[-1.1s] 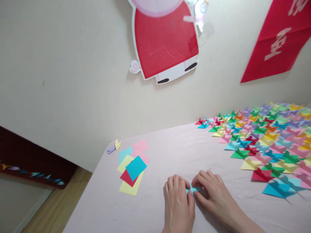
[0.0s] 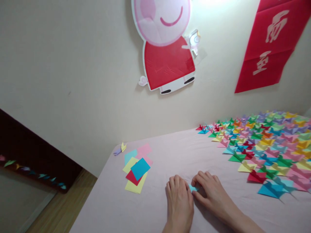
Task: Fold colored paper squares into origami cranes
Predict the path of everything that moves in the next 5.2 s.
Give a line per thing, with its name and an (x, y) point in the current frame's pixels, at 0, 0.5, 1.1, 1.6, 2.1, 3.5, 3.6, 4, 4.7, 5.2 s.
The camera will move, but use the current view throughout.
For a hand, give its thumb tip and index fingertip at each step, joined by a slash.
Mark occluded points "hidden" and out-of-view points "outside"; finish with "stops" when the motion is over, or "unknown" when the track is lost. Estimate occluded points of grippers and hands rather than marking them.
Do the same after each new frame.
light blue folded origami paper: (192, 189) (192, 190) (191, 191) (191, 190) (188, 181) (182, 163) (184, 166) (183, 165) (181, 164) (184, 172)
left hand: (184, 191)/(189, 189) (185, 190)/(189, 189) (187, 193)/(189, 189) (183, 194)/(188, 188) (186, 183)/(184, 182) (180, 162)/(180, 163) (181, 163)/(183, 164) (179, 163)/(181, 164) (176, 164)/(178, 161) (176, 169)/(182, 169)
right hand: (196, 190)/(194, 190) (200, 189)/(194, 189) (201, 186)/(193, 187) (201, 191)/(193, 190) (189, 177)/(188, 181) (182, 159)/(184, 162) (182, 160)/(184, 162) (183, 161)/(187, 165) (183, 162)/(187, 167) (193, 170)/(184, 173)

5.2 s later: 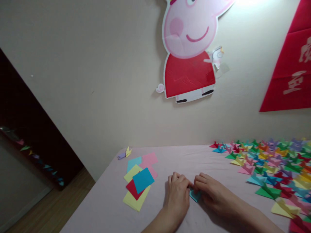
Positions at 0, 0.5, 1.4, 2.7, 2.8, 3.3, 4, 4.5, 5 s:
light blue folded origami paper: (195, 195) (194, 193) (194, 190) (194, 192) (193, 191) (192, 192) (191, 176) (192, 180) (193, 187)
left hand: (185, 189)/(193, 191) (191, 194)/(195, 193) (191, 187)/(191, 190) (192, 179)/(193, 183) (195, 181)/(193, 183) (190, 181)/(192, 185) (191, 178)/(186, 168) (191, 186)/(192, 174) (187, 190)/(190, 182)
right hand: (207, 196)/(196, 198) (204, 192)/(198, 196) (198, 186)/(200, 190) (196, 185)/(195, 186) (193, 184)/(195, 186) (195, 184)/(195, 187) (196, 175)/(200, 181) (195, 181)/(191, 180) (195, 183)/(191, 185)

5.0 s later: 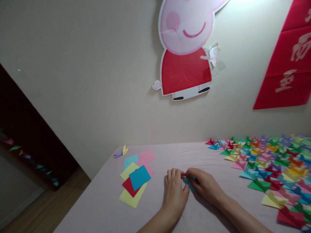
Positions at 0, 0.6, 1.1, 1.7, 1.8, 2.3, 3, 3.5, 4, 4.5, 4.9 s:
light blue folded origami paper: (189, 183) (195, 184) (195, 183) (196, 184) (196, 184) (196, 183) (196, 184) (192, 185) (191, 185) (193, 192) (196, 192)
left hand: (183, 186)/(186, 178) (187, 187)/(192, 184) (191, 193)/(193, 183) (192, 193)/(193, 182) (192, 193)/(193, 182) (192, 194)/(193, 182) (192, 194)/(192, 183) (189, 198)/(187, 185) (188, 198)/(189, 187) (188, 196)/(193, 189) (197, 200)/(196, 193)
right hand: (191, 179)/(187, 181) (193, 180)/(190, 180) (195, 176)/(192, 177) (196, 171)/(193, 174) (195, 172)/(194, 173) (195, 173)/(194, 171) (202, 172)/(195, 167) (198, 174)/(191, 168) (196, 181)/(192, 183) (190, 179)/(190, 181) (204, 196)/(199, 194)

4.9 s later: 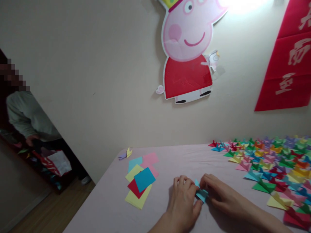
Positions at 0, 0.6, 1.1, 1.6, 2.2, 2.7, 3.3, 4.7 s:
light blue folded origami paper: (201, 193) (201, 192) (204, 194) (202, 193) (200, 191) (200, 192) (198, 187) (203, 191)
left hand: (202, 201)/(201, 194) (199, 191)/(200, 192) (200, 190)/(202, 191) (200, 187)/(200, 188) (195, 181)/(197, 185) (198, 183)/(198, 185) (197, 189)/(195, 185) (197, 192)/(196, 187)
right hand: (209, 197)/(204, 195) (205, 189)/(205, 194) (207, 188)/(206, 194) (204, 187)/(205, 191) (203, 187)/(203, 188) (203, 187)/(202, 187) (205, 186)/(205, 190) (200, 184)/(199, 190)

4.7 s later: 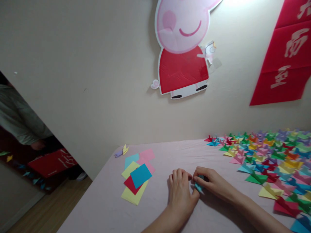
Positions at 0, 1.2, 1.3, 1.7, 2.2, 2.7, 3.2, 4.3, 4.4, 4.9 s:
left hand: (192, 186)/(191, 181) (210, 210)/(200, 188) (210, 210)/(200, 187) (210, 210)/(201, 190) (216, 211)/(204, 184) (220, 212)/(203, 183) (219, 214)/(203, 184) (212, 222)/(198, 194) (211, 223)/(199, 196) (204, 189)/(198, 180)
right hand: (196, 178)/(194, 184) (198, 172)/(203, 179) (198, 172)/(202, 179) (197, 172)/(201, 180) (199, 173)/(203, 175) (199, 175)/(203, 174) (201, 170)/(202, 172) (199, 177)/(199, 173) (201, 174)/(199, 172) (204, 173)/(201, 178)

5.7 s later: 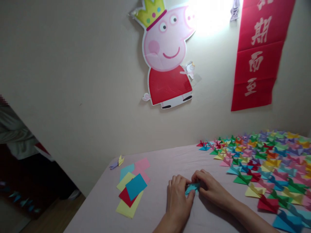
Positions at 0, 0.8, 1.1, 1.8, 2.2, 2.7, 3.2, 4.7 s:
light blue folded origami paper: (192, 189) (192, 188) (186, 175) (183, 176) (184, 177) (186, 177) (184, 176) (182, 175)
left hand: (190, 190)/(192, 187) (186, 185)/(188, 189) (181, 178)/(183, 179) (182, 178)/(183, 178) (183, 179)/(185, 180) (184, 178)/(184, 182) (185, 176)/(184, 181) (181, 176)/(181, 178)
right hand: (202, 190)/(195, 187) (194, 182)/(197, 186) (188, 177)/(191, 183) (184, 173)/(186, 177) (184, 174)/(186, 177) (185, 173)/(188, 177) (185, 173)/(188, 177) (184, 174)/(187, 180)

